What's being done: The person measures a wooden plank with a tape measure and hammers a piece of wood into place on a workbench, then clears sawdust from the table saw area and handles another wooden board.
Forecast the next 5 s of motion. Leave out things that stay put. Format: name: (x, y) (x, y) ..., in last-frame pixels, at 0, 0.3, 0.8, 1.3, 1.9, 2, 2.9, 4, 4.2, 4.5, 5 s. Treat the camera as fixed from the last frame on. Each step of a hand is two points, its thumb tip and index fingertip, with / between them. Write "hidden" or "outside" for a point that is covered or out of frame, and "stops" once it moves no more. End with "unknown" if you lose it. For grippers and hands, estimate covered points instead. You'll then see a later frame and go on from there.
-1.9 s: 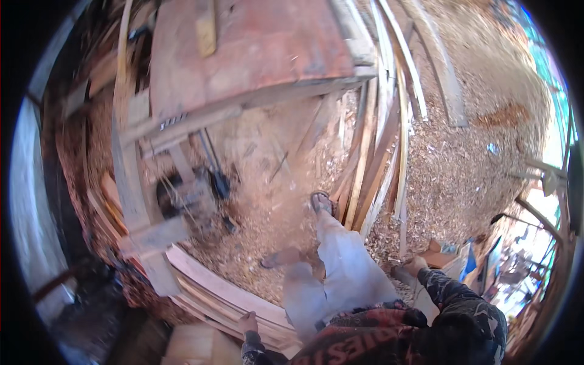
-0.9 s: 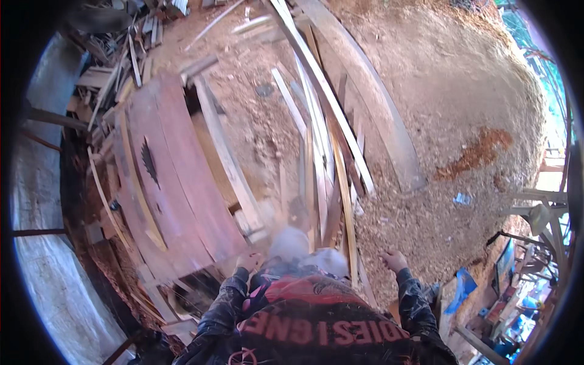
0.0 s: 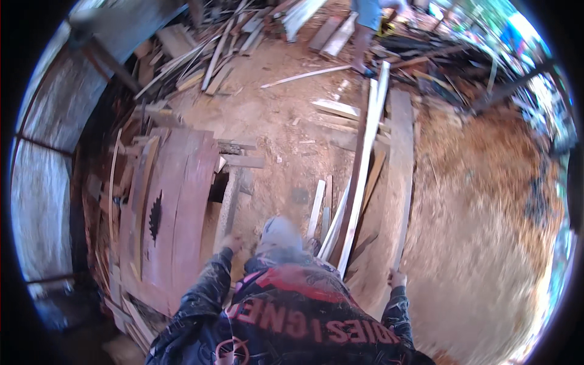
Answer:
left hand: (250, 239)/(249, 241) (285, 188)/(284, 192) (259, 131)/(260, 136) (245, 125)/(248, 129) (219, 112)/(222, 115) (226, 109)/(226, 113) (238, 101)/(239, 107) (152, 129)/(152, 132) (142, 201)/(142, 206) (151, 201)/(148, 207) (151, 198)/(148, 206)
right hand: (393, 272)/(393, 277) (393, 162)/(393, 164) (368, 100)/(370, 102) (298, 58)/(300, 58) (267, 72)/(267, 73) (266, 81)/(269, 81) (248, 94)/(250, 93) (200, 105)/(201, 106) (219, 80)/(216, 85) (142, 121)/(144, 121) (129, 214)/(130, 215)

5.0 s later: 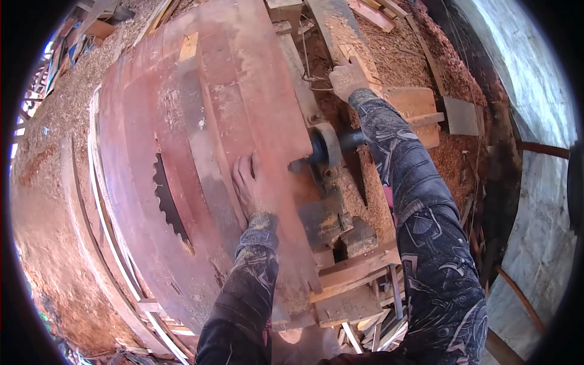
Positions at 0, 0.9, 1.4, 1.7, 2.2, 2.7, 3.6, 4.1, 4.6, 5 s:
left hand: (262, 176)/(254, 152) (263, 179)/(253, 152) (264, 178)/(253, 153) (261, 179)/(252, 152) (262, 178)/(254, 152) (261, 177)/(252, 152) (265, 172)/(252, 151) (250, 163)/(239, 145) (326, 363)/(325, 358) (259, 363)/(258, 361)
right hand: (337, 81)/(337, 80) (319, 73)/(323, 75) (319, 71)/(323, 74) (325, 73)/(327, 73) (319, 70)/(322, 72) (321, 71)/(323, 73) (355, 75)/(358, 75) (436, 281)/(456, 264) (392, 350)/(389, 346) (398, 337)/(398, 336)

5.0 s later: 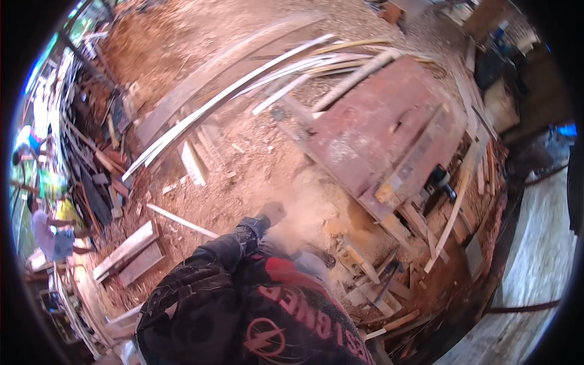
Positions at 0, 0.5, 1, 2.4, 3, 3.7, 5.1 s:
reddish-brown wooden plank: (141, 265) (141, 265) (141, 265) (137, 271) (91, 272) (163, 263) (275, 226)
left hand: (285, 214)/(282, 214) (182, 239)/(182, 241) (213, 281)/(216, 282) (158, 294)/(158, 293) (152, 295)/(160, 288) (126, 264)/(127, 254) (296, 243)/(307, 225)
right hand: (356, 319)/(353, 322) (304, 272)/(305, 271) (309, 159)/(313, 164) (149, 260)/(151, 260) (98, 269)/(101, 257) (176, 294)/(179, 266) (305, 337)/(309, 327)

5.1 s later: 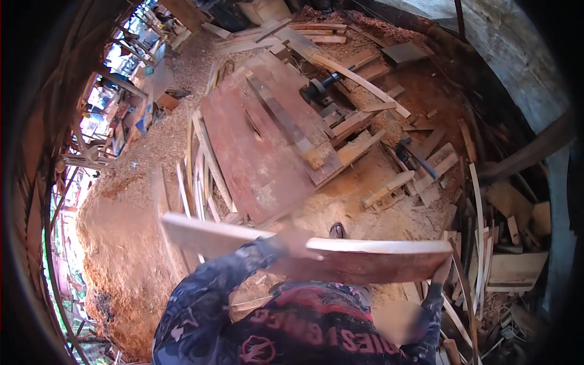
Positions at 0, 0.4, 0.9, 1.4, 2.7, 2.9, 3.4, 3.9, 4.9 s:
reddish-brown wooden plank: (324, 261) (320, 246) (324, 227) (330, 227) (326, 222) (326, 222) (327, 225) (325, 225) (322, 218)
left hand: (321, 258)/(313, 240) (362, 264)/(356, 245) (362, 258)/(361, 242) (326, 231)/(317, 225) (320, 223)/(313, 218) (320, 224)/(310, 218) (320, 224)/(311, 217) (318, 226)/(311, 218) (315, 217)/(305, 210)
right hand: (450, 256)/(443, 248) (437, 326)/(435, 322) unknown

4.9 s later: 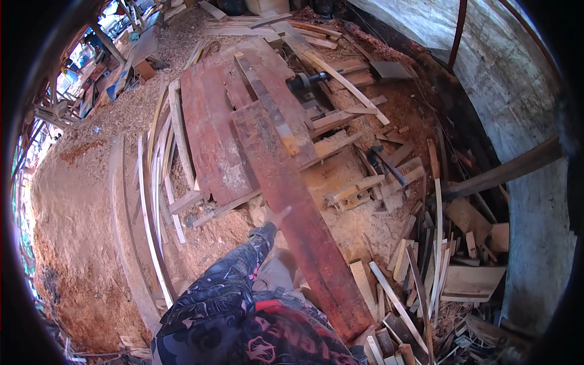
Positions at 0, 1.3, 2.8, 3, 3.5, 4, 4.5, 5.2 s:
reddish-brown wooden plank: (294, 208) (292, 205) (289, 190) (280, 181) (277, 166) (274, 154) (264, 146) (257, 127)
left hand: (288, 206)/(277, 198) (285, 198)/(270, 189) (283, 185)/(258, 178) (273, 179)/(250, 172) (272, 162)/(248, 158) (264, 146)/(241, 143) (270, 186)/(253, 176) (261, 154)/(246, 148)

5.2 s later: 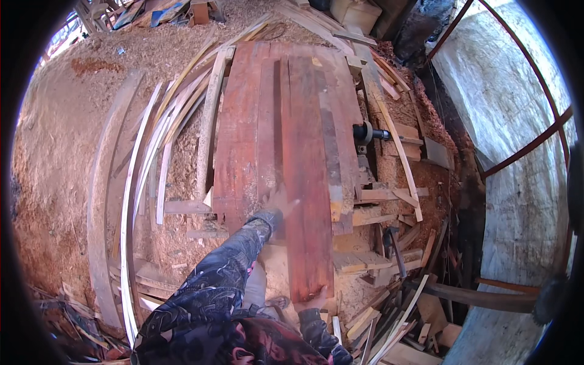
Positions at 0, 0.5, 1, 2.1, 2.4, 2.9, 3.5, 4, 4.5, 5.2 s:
reddish-brown wooden plank: (306, 169) (300, 149) (304, 151) (300, 127) (301, 128) (303, 128) (312, 117) (239, 106) (240, 148) (230, 152)
left hand: (298, 202)/(281, 183) (289, 220)/(277, 190) (294, 257)/(290, 223) (290, 222)/(290, 185) (290, 219)/(290, 183) (294, 203)/(278, 201) (312, 215)/(312, 211) (174, 170)/(184, 172) (204, 233)/(210, 235) (229, 261)/(227, 260)
right hand: (327, 286)/(317, 281) (323, 258)/(311, 251) (314, 244)/(304, 242) (321, 218)/(321, 187) (321, 210)/(319, 182) (308, 218)/(315, 213) (340, 220)/(332, 222) (285, 261)/(288, 263) (321, 328)/(320, 331) (282, 359)/(281, 360)

